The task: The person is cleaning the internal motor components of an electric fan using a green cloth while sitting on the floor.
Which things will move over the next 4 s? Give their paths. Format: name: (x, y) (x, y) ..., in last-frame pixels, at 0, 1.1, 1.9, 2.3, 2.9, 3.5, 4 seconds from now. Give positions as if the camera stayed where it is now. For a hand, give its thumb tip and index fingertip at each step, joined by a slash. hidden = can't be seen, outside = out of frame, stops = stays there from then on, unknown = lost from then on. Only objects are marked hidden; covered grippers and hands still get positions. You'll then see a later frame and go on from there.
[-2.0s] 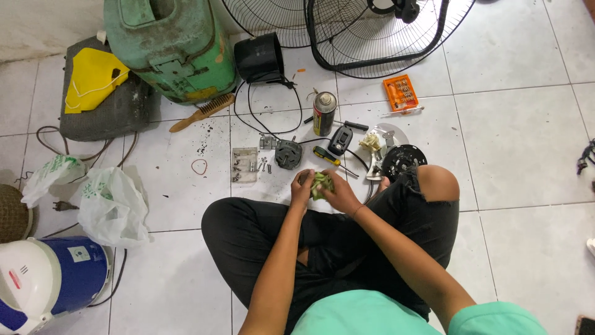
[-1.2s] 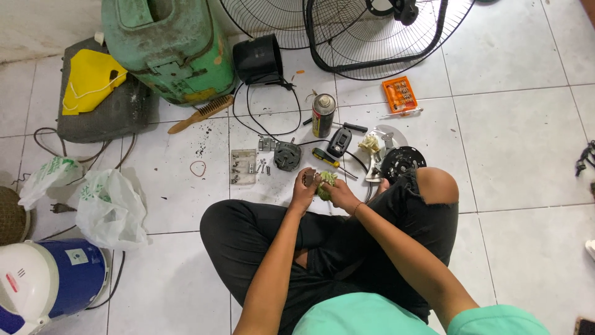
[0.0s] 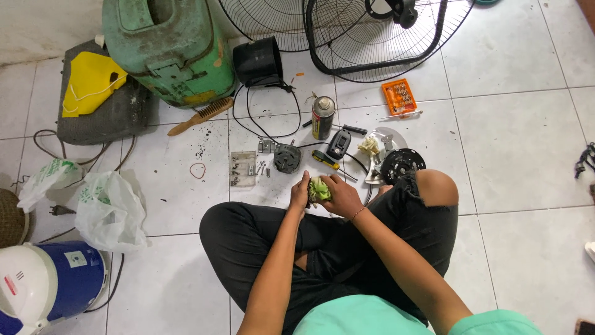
right hand: (319, 201)/(320, 179) (321, 183)/(322, 191) (315, 190)/(324, 192) (321, 185)/(324, 188) (323, 196)/(325, 198) (320, 199)/(329, 195) (327, 185)/(329, 197)

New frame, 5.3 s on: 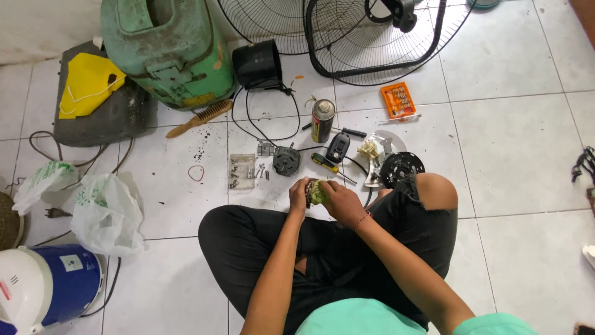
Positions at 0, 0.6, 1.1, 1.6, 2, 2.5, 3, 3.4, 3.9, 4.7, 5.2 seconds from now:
right hand: (325, 200)/(320, 180) (318, 208)/(316, 176) (322, 198)/(324, 193) (317, 206)/(318, 177) (324, 206)/(326, 197) (318, 207)/(319, 179) (318, 193)/(324, 194) (321, 202)/(325, 193) (316, 192)/(326, 181) (320, 189)/(328, 185) (319, 198)/(321, 202)

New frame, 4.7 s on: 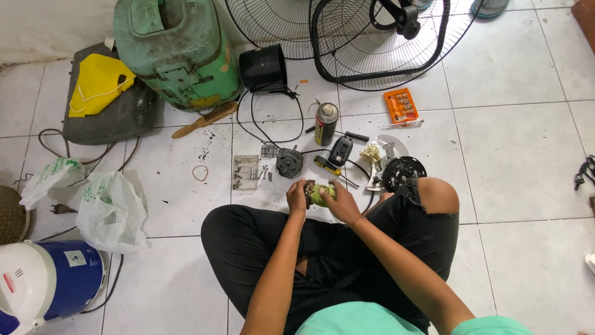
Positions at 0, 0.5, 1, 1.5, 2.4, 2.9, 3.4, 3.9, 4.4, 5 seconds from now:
green cloth: (321, 195) (321, 199) (335, 167) (323, 192) (316, 189) (320, 184) (321, 184) (321, 184) (317, 182) (316, 191)
left hand: (304, 178)/(306, 179) (310, 178)/(308, 181) (294, 173)/(300, 177) (298, 173)/(305, 177) (303, 178)/(309, 180) (303, 173)/(309, 195) stops
right hand: (319, 192)/(327, 188) (318, 200)/(321, 205) (329, 181)/(337, 169) (316, 196)/(327, 172) (325, 198)/(315, 180) (330, 191)/(317, 174) (328, 191)/(317, 174) (329, 192)/(318, 176) (326, 191)/(314, 175) (327, 195)/(311, 184)

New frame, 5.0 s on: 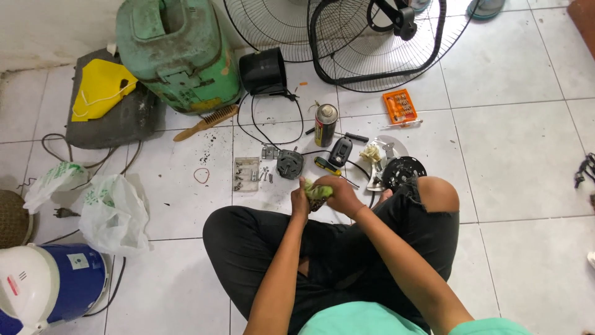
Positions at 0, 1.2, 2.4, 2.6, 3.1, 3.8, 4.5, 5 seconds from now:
green cloth: (318, 191) (335, 179) (323, 189) (330, 181) (323, 190) (324, 188) (325, 183) (317, 194)
left hand: (301, 172)/(308, 195) (304, 172)/(307, 177) (328, 202)/(324, 189) (327, 197)/(325, 188) (323, 199)/(324, 192) (321, 199)/(322, 194) (328, 197)/(322, 193) (323, 202)/(316, 194)
right hand: (329, 195)/(313, 183) (338, 170)/(339, 165) (333, 196)/(321, 187) (335, 190)/(323, 180) (329, 199)/(316, 192) (326, 202)/(316, 192) (331, 192)/(316, 177) (324, 205)/(308, 192)

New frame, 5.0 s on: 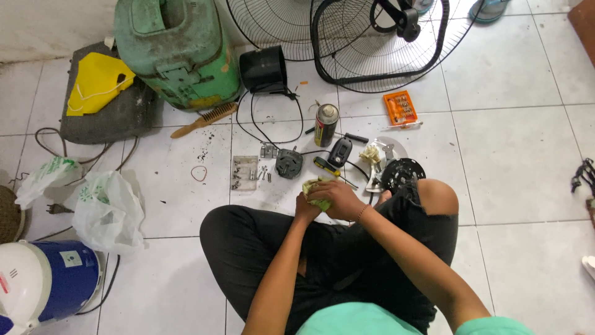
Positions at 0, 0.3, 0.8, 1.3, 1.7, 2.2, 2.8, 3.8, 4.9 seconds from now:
green cloth: (317, 195) (316, 196) (320, 189) (332, 186) (345, 176) (319, 174) (336, 187) (333, 178) (342, 194)
fan motor stator with copper windings: (316, 194) (315, 195) (314, 196) (319, 198) (309, 189) (309, 186) (307, 185) (312, 186) (307, 188)
left hand: (322, 203)/(314, 195) (326, 203)/(314, 196) (324, 200)/(316, 196) (327, 193)/(321, 199) (314, 179)/(312, 179) (304, 173)/(304, 179) (295, 171)/(302, 176) (298, 171)/(310, 168) (312, 182)/(298, 181)
right hand: (324, 205)/(308, 192) (323, 204)/(310, 190) (327, 196)/(311, 183) (341, 191)/(330, 177) (350, 169)/(352, 162) (324, 185)/(319, 168) (336, 184)/(338, 175) (322, 190)/(331, 166) (355, 194)/(349, 175)

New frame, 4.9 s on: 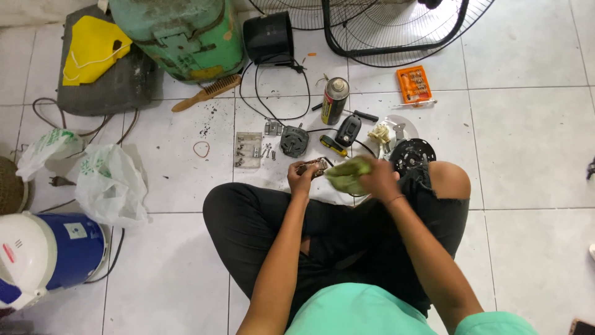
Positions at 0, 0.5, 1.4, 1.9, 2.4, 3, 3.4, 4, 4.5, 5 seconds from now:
green cloth: (349, 176) (399, 145) (400, 145) (404, 148) stops
fan motor stator with copper windings: (312, 168) (309, 172) (274, 167) (265, 166) (276, 169) (282, 169) (278, 174) (271, 166) (263, 167) (267, 162)
left hand: (318, 163)/(304, 161) (321, 184)/(306, 166) (271, 175)/(275, 154) (254, 173)/(264, 154) (266, 178)/(277, 153) (280, 181)/(281, 160) (272, 175)/(280, 161) (264, 178)/(271, 156) (255, 181)/(262, 154) (260, 178)/(265, 151)
right hand: (362, 177)/(356, 157) (408, 137)/(416, 125) (411, 136)/(417, 125) stops

